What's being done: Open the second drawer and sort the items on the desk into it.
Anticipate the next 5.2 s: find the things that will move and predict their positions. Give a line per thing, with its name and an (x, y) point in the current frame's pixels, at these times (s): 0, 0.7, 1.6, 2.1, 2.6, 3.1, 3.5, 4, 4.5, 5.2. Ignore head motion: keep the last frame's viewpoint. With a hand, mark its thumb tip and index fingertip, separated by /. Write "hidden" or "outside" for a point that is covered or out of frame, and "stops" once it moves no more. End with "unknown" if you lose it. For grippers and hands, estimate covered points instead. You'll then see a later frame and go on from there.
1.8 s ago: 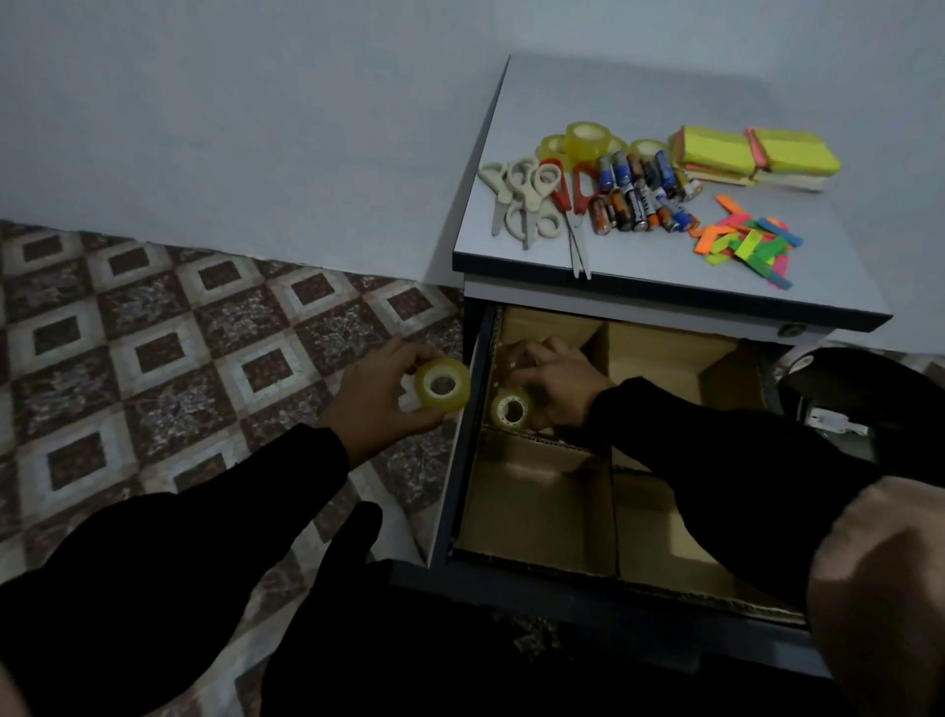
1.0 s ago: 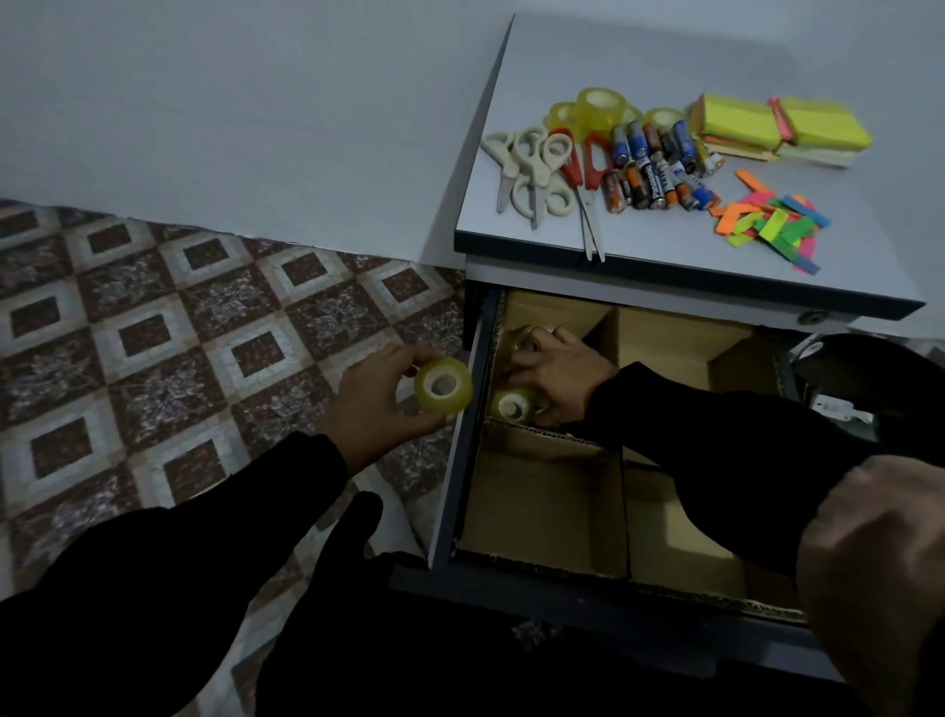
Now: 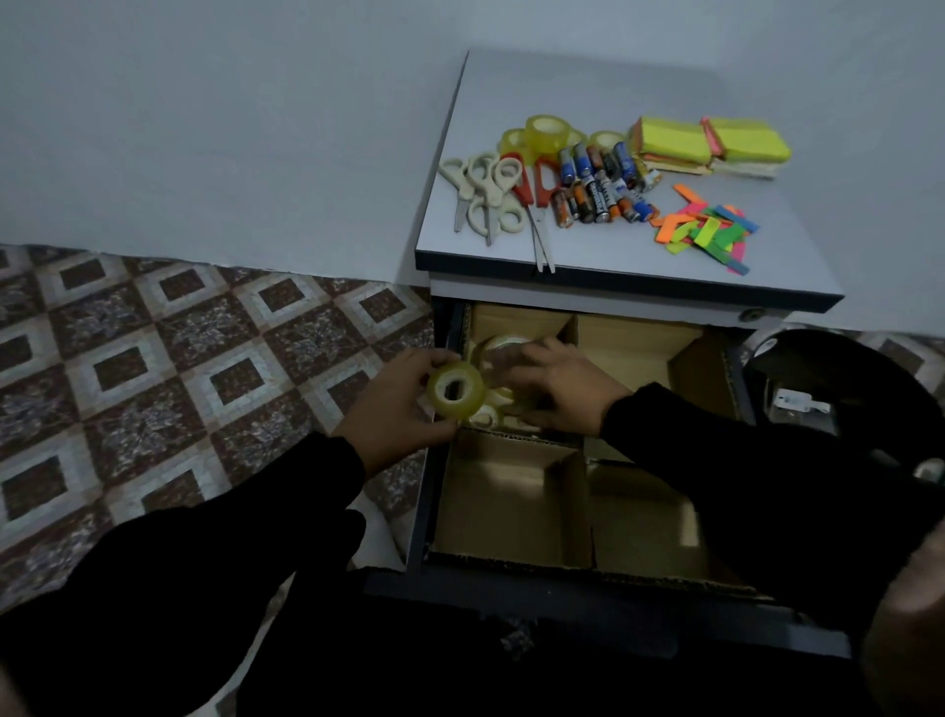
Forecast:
small yellowish tape roll: (456, 389) (539, 403) (535, 421) stops
left hand: (464, 416)/(462, 358) (533, 413)/(554, 366) (523, 421)/(554, 402) (524, 423)/(549, 410) (532, 408)/(555, 377) (562, 252)/(573, 218) (559, 142)/(559, 84) (556, 157)/(557, 95) (555, 143)/(560, 79) (551, 185)/(557, 109)
right hand: (517, 414)/(486, 373) (609, 474)/(603, 435) (608, 474)/(595, 451) (608, 476)/(596, 453) (615, 464)/(612, 432) (637, 262)/(634, 246) (632, 128)/(626, 105) (636, 144)/(602, 111) (623, 152)/(594, 116) (624, 165)/(609, 109)

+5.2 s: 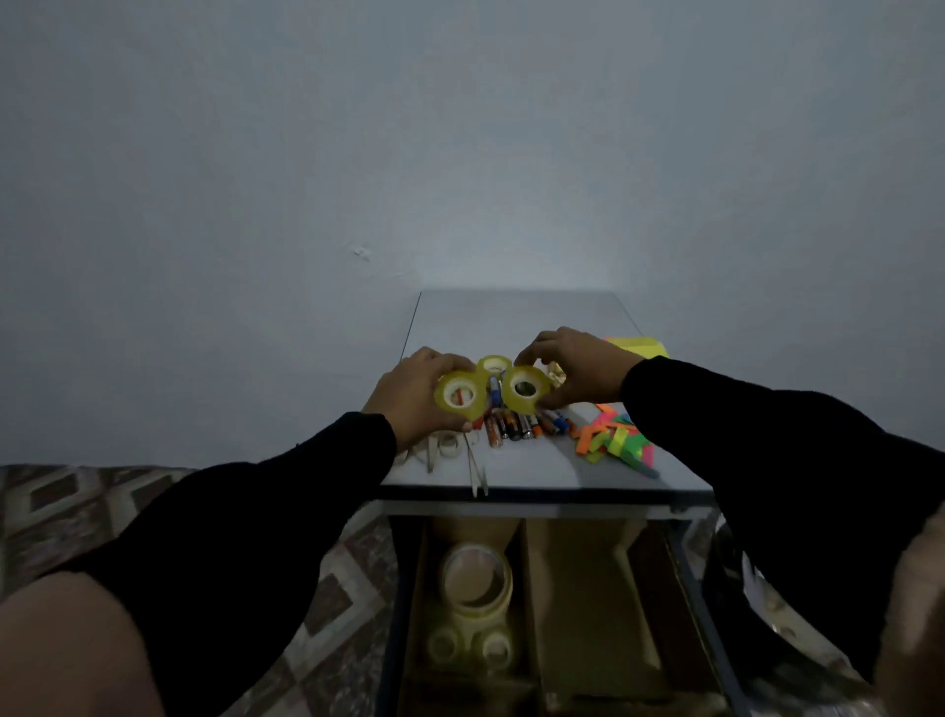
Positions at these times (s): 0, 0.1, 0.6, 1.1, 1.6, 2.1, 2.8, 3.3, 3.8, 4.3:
small yellowish tape roll: (461, 395) (455, 429) (382, 637) (363, 623) (342, 597) (342, 607) (367, 608) (464, 609) (497, 636) (500, 644)
small yellowish tape roll: (526, 387) (519, 418) (478, 587) (453, 615) (439, 641) (438, 643) (433, 641) (440, 651) stops
left hand: (472, 427)/(472, 368) (469, 463)/(467, 395) (404, 686)/(404, 589) (378, 660)/(379, 578) (357, 629)/(354, 557) (355, 637)/(352, 566) (375, 633)/(387, 564) (458, 634)/(475, 563) (492, 646)/(518, 598) (490, 649)/(520, 614)
right hand: (531, 403)/(515, 360) (528, 434)/(509, 387) (491, 606)/(464, 535) (469, 631)/(439, 571) (458, 644)/(422, 599) (459, 654)/(422, 610) (459, 650)/(422, 597) (540, 711)/(521, 635) outside/(568, 669) (591, 714)/(570, 682)

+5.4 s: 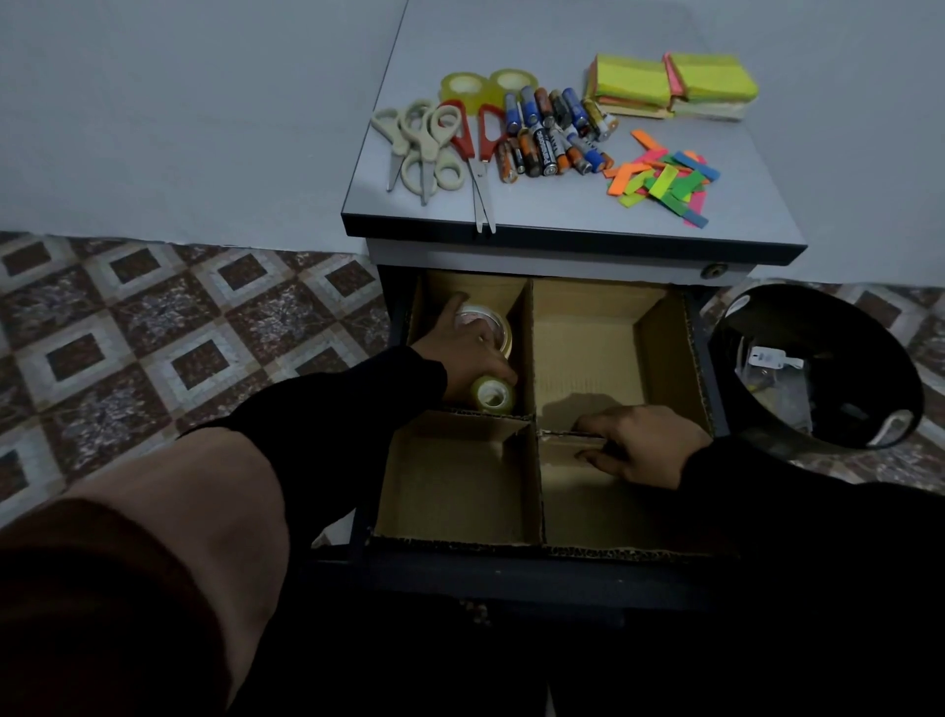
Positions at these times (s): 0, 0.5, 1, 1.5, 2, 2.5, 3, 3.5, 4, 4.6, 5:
small yellowish tape roll: (464, 89) (464, 89) (464, 89) (464, 89) (464, 89) (468, 82) (454, 44) (408, 164) (369, 332) (347, 348) (340, 338)
small yellowish tape roll: (512, 84) (512, 84) (512, 84) (512, 84) (512, 84) (505, 83) (519, 29) (504, 163) (446, 338) (437, 378) (434, 386)
left hand: (493, 390)/(516, 380) (487, 387)/(517, 380) (500, 323)/(519, 308) (484, 118)/(498, 96) (483, 98)/(469, 59) (483, 90)/(469, 48) (467, 69)/(462, 4) (427, 195)/(422, 117) (384, 359)/(380, 294) (360, 370)/(361, 309) (354, 359)/(352, 301)
right hand: (575, 447)/(560, 423) (578, 447)/(562, 426) (575, 376)/(566, 353) (579, 109)/(571, 92) (515, 71)/(528, 45) (490, 91)/(504, 58) (502, 49)/outside (496, 187)/(497, 119) (451, 361)/(420, 291) (454, 389)/(422, 343) (453, 393)/(422, 355)

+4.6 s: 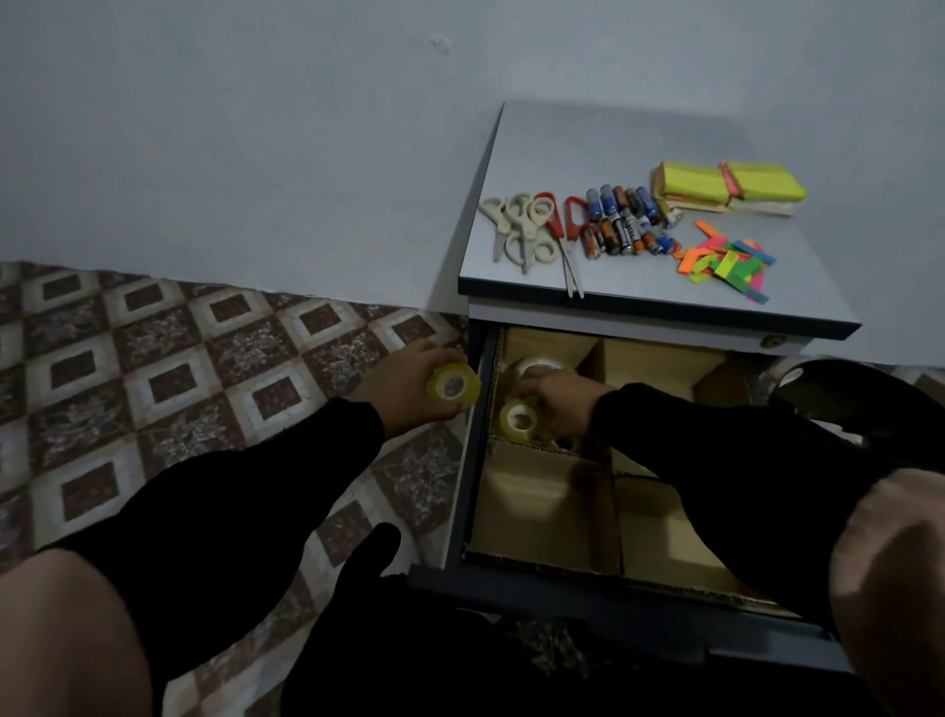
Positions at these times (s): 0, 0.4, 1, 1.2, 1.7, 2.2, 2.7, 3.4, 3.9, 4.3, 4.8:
small yellowish tape roll: (452, 384) (446, 376) (457, 377) (488, 377) (564, 411) (571, 431) stops
left hand: (462, 404)/(463, 354) (457, 394)/(456, 346) (465, 395)/(466, 347) (496, 395)/(498, 347) (563, 430)/(577, 385) (568, 440)/(585, 403) (566, 442)/(586, 409) (558, 440)/(586, 415) (609, 383)/(610, 359) (634, 265)/(628, 239) (618, 206)/(608, 169)
right hand: (536, 429)/(506, 387) (531, 433)/(504, 398) (535, 436)/(504, 394) (555, 434)/(527, 383) (646, 462)/(634, 419) (650, 500)/(643, 486) (649, 496)/(651, 487) (649, 496)/(650, 487) (676, 425)/(659, 399) (703, 268)/(699, 248) (667, 208)/(656, 176)

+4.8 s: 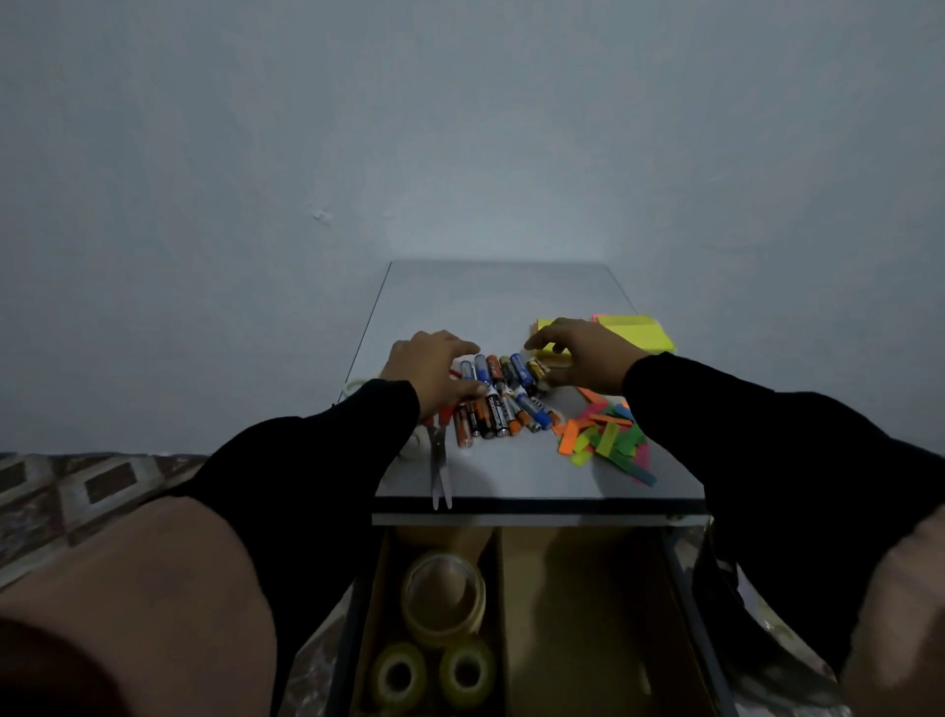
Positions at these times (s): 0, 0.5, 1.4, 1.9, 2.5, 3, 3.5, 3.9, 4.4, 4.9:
bunch of blue and orange batteries: (487, 368) (488, 368) (490, 362) (479, 587) outside outside outside outside stops
bunch of black and blue batteries: (515, 370) (516, 367) (527, 361) (557, 597) outside outside outside outside outside outside
left hand: (488, 382)/(477, 340) (504, 383)/(488, 343) (512, 381)/(498, 337) (502, 645)/(492, 535) outside outside outside outside outside outside
right hand: (540, 379)/(525, 344) (513, 387)/(501, 339) (517, 377)/(509, 331) (542, 638)/(525, 534) outside outside outside outside outside outside

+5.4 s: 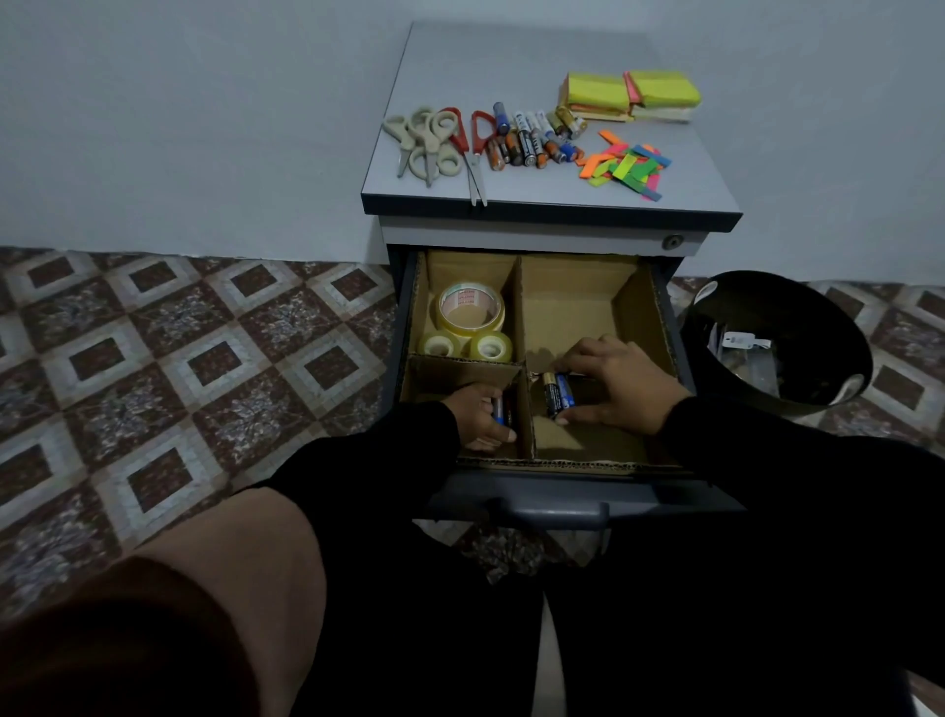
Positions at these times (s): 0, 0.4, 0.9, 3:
bunch of black and blue batteries: (558, 393) (554, 392) (536, 387) (525, 390)
left hand: (513, 440)/(505, 400) (505, 444)/(497, 404) (497, 381)/(498, 378) (475, 414)/(471, 414)
right hand: (552, 412)/(542, 358) (547, 413)/(538, 357) (526, 408)/(517, 349) (514, 413)/(512, 357)

